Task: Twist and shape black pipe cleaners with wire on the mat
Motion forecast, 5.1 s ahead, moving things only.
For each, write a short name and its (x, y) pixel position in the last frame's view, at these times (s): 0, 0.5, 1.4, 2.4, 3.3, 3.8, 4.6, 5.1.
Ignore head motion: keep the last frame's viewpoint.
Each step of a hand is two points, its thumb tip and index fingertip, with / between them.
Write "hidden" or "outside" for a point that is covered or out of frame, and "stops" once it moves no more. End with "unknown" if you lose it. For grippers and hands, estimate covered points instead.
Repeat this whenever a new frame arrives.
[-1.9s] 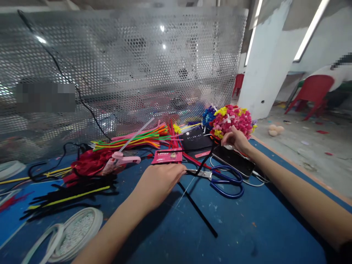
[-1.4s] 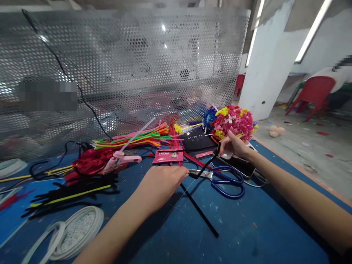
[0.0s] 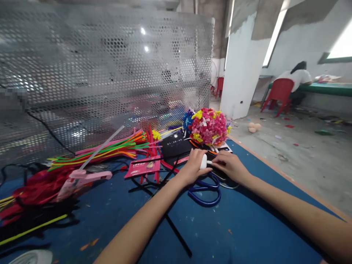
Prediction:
black pipe cleaner with wire: (151, 186) (151, 186) (151, 186) (151, 186) (151, 186) (165, 181) (151, 192) (132, 201)
white earbud case: (203, 161) (204, 162) (205, 164) (206, 160) (208, 164) (195, 172) stops
white charging cable: (216, 167) (217, 167) (217, 171) (234, 178) stops
left hand: (212, 171)/(209, 153) (213, 171)/(209, 154) (212, 170)/(212, 158) (215, 168)/(217, 161) (218, 166)/(217, 158) (162, 190)/(162, 188) (148, 195)/(149, 200) (129, 200)/(134, 202)
right hand: (211, 163)/(213, 166) (211, 163)/(211, 164) (212, 166)/(211, 168) (231, 157)/(222, 150) (231, 158)/(222, 151) (225, 156)/(218, 154) (152, 197)/(151, 197) (132, 203)/(135, 205)

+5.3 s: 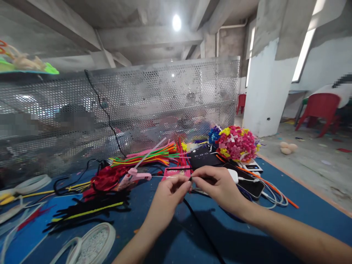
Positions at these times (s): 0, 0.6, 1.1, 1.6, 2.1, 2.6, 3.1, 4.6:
black pipe cleaner with wire: (190, 180) (192, 191) (195, 181) (189, 194) (191, 185) (194, 179) (194, 183) (199, 194)
left hand: (192, 182)/(193, 187) (187, 190)/(190, 192) (195, 195)/(200, 196) (183, 187)/(186, 192) (184, 189)/(187, 190) (190, 191)/(190, 200) (192, 190)/(193, 202) (192, 193)/(194, 196)
right hand: (193, 180)/(190, 182) (199, 191)/(198, 196) (201, 171)/(199, 173) (200, 201)/(199, 205) (201, 185)/(197, 189) (201, 173)/(199, 176) (200, 180)/(201, 183) (207, 198)/(209, 202)

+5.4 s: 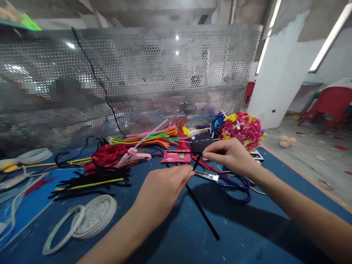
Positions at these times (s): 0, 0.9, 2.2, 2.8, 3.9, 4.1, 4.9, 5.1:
black pipe cleaner with wire: (196, 163) (195, 161) (201, 183) (194, 176) (190, 169) (190, 170) (195, 171) (195, 170)
left hand: (191, 173)/(190, 179) (192, 172)/(191, 186) (181, 169)/(190, 166) (193, 169)/(183, 161) (190, 171)/(192, 178) (191, 166)/(188, 175) (188, 175)/(197, 177) (192, 173)/(199, 178)
right hand: (204, 156)/(203, 159) (206, 151)/(205, 155) (197, 173)/(197, 178) (198, 179)/(196, 186) (197, 171)/(196, 175) (198, 172)/(196, 178) (202, 170)/(199, 173) (203, 169)/(200, 172)

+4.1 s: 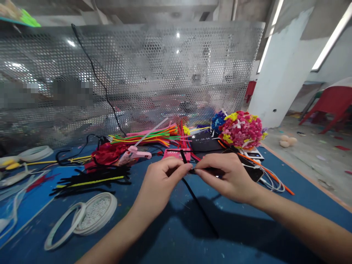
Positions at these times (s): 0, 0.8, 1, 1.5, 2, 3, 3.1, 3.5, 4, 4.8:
black pipe cleaner with wire: (190, 169) (195, 170) (195, 169) (195, 168) (195, 166) (195, 165) (194, 165) (192, 168) (195, 165) (198, 171)
left hand: (191, 164)/(188, 174) (188, 173)/(197, 176) (192, 172)/(199, 177) (191, 167)/(184, 163) (189, 171)/(192, 164) (188, 168)/(194, 168) (187, 163)/(186, 175) (189, 167)/(189, 166) (189, 168)/(196, 160) (191, 173)/(193, 172)
right hand: (197, 171)/(196, 177) (202, 169)/(199, 172) (203, 168)/(200, 171) (202, 170)/(200, 176) (201, 168)/(199, 173) (202, 166)/(200, 169) (201, 168)/(196, 167) (196, 170)/(196, 177) (196, 168)/(195, 172) (200, 174)/(196, 180)

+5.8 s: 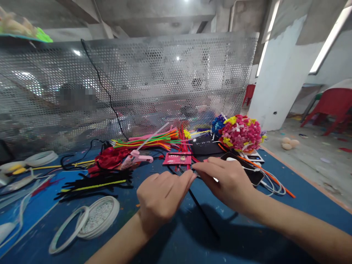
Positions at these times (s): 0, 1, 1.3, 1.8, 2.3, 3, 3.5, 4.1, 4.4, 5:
black pipe cleaner with wire: (196, 172) (227, 195) (234, 203) (233, 202) (196, 177) (193, 175) (193, 170) (193, 172) (196, 177) (189, 178)
left hand: (190, 179)/(192, 176) (197, 184)/(204, 181) (193, 183)/(201, 180) (189, 182)/(198, 179) (194, 185)/(188, 180) (195, 171)/(192, 184) (191, 174)/(194, 173) (189, 177)/(193, 171) (200, 178)/(194, 190) (169, 184)/(168, 189)
right hand: (200, 172)/(192, 171) (196, 165)/(197, 166) (194, 169)/(199, 173) (193, 173)/(195, 176) (199, 194)/(195, 193) (202, 173)/(196, 175) (202, 170)/(199, 173) (198, 171)/(196, 174) (206, 181)/(202, 181) (234, 181)/(227, 170)

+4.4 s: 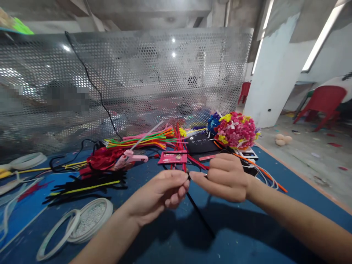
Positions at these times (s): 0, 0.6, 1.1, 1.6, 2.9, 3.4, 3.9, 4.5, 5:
black pipe cleaner with wire: (190, 177) (184, 177) (180, 183) (178, 185) (183, 192) (188, 196) (190, 196) (93, 169) (80, 191)
blue-handled scissors: (228, 196) (228, 196) (213, 187) (199, 195) (162, 229) (176, 202) (198, 184) (195, 184) (193, 184)
left hand: (193, 178)/(187, 190) (163, 184)/(163, 190) (151, 198)/(154, 195) (148, 202)/(152, 197) (153, 213)/(157, 214) (154, 210)/(156, 205) (150, 200)/(152, 196) (147, 199)/(147, 197) (126, 190)/(131, 191)
right hand: (199, 181)/(195, 181) (229, 179)/(221, 168) (226, 188)/(229, 186) (214, 179)/(216, 196) (170, 211)/(185, 243) (182, 202)/(192, 202) (205, 191)/(203, 184) (110, 172)/(119, 172) (116, 192)/(127, 188)

